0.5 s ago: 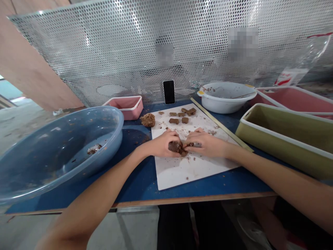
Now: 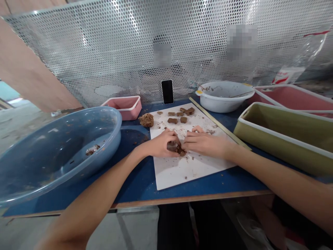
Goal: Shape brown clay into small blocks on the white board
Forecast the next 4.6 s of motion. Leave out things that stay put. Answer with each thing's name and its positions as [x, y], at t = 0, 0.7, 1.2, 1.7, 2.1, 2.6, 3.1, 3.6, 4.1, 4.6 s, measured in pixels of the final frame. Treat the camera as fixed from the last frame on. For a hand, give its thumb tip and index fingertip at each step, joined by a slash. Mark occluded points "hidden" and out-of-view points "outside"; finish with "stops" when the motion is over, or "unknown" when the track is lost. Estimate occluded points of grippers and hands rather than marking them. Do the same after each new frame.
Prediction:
left hand: [181, 158]/[179, 149] [178, 145]/[180, 149] [173, 148]/[182, 153] [171, 148]/[181, 152] [169, 142]/[178, 144] stops
right hand: [190, 147]/[186, 153] [196, 143]/[190, 149] [195, 145]/[187, 151] [194, 146]/[188, 151] [187, 144]/[188, 145] [183, 148]/[185, 149] [183, 149]/[185, 150] [184, 149]/[184, 148] [184, 148]/[183, 149] [186, 149]/[182, 150]

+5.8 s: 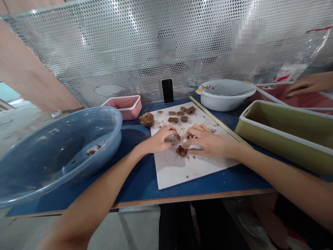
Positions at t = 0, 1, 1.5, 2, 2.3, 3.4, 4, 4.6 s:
left hand: [172, 143]/[179, 141] [173, 144]/[180, 142] [172, 145]/[180, 143] [174, 145]/[180, 142] [178, 151]/[182, 144] [183, 161]/[181, 150] stops

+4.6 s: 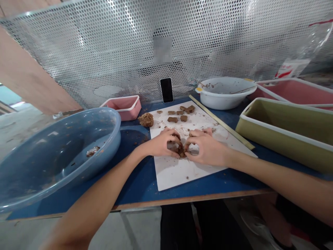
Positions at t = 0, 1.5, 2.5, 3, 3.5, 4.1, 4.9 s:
right hand: [186, 153]/[188, 152] [186, 152]/[188, 153] [183, 152]/[182, 157] [187, 150]/[181, 152] unknown

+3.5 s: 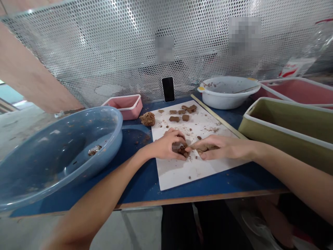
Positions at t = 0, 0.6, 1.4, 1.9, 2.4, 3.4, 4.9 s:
left hand: [189, 163]/[185, 150] [189, 162]/[186, 150] [189, 163]/[187, 148] [189, 164]/[188, 145] [189, 165]/[186, 148] [188, 166]/[187, 146] [163, 142]/[178, 134]

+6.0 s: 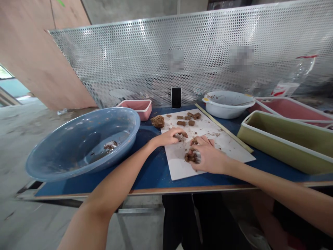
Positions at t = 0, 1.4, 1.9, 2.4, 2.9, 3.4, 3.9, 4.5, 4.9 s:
small brown clay piece: [190, 156] [190, 156] [190, 157] [191, 157] [191, 156] [190, 157] [191, 161] [192, 174] [192, 173]
left hand: [176, 142]/[187, 139] [195, 150]/[190, 156] [196, 150]/[189, 156] [196, 150]/[188, 155] [196, 149]/[189, 155] [188, 133]/[191, 140] [187, 134]/[190, 141] stops
right hand: [192, 162]/[193, 158] [203, 157]/[194, 153] [203, 157]/[194, 154] [202, 159]/[194, 156] [202, 160]/[197, 153] [193, 163]/[194, 156] [191, 166]/[194, 161] [194, 179]/[195, 174] [195, 179]/[196, 174]

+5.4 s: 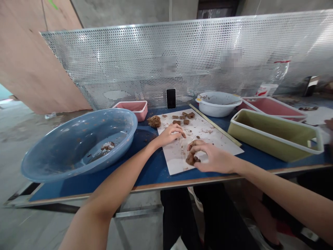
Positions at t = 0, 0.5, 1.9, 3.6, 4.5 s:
small brown clay piece: [191, 159] [197, 131] [182, 125] [185, 125] [188, 126]
left hand: [182, 134]/[185, 138] [180, 125]/[182, 125] [188, 128]/[183, 128] [189, 131]/[186, 131] [189, 134]/[186, 131]
right hand: [193, 164]/[192, 163] [199, 131]/[193, 132] [184, 123]/[185, 125] [185, 127]/[187, 126] [188, 129]/[189, 128]

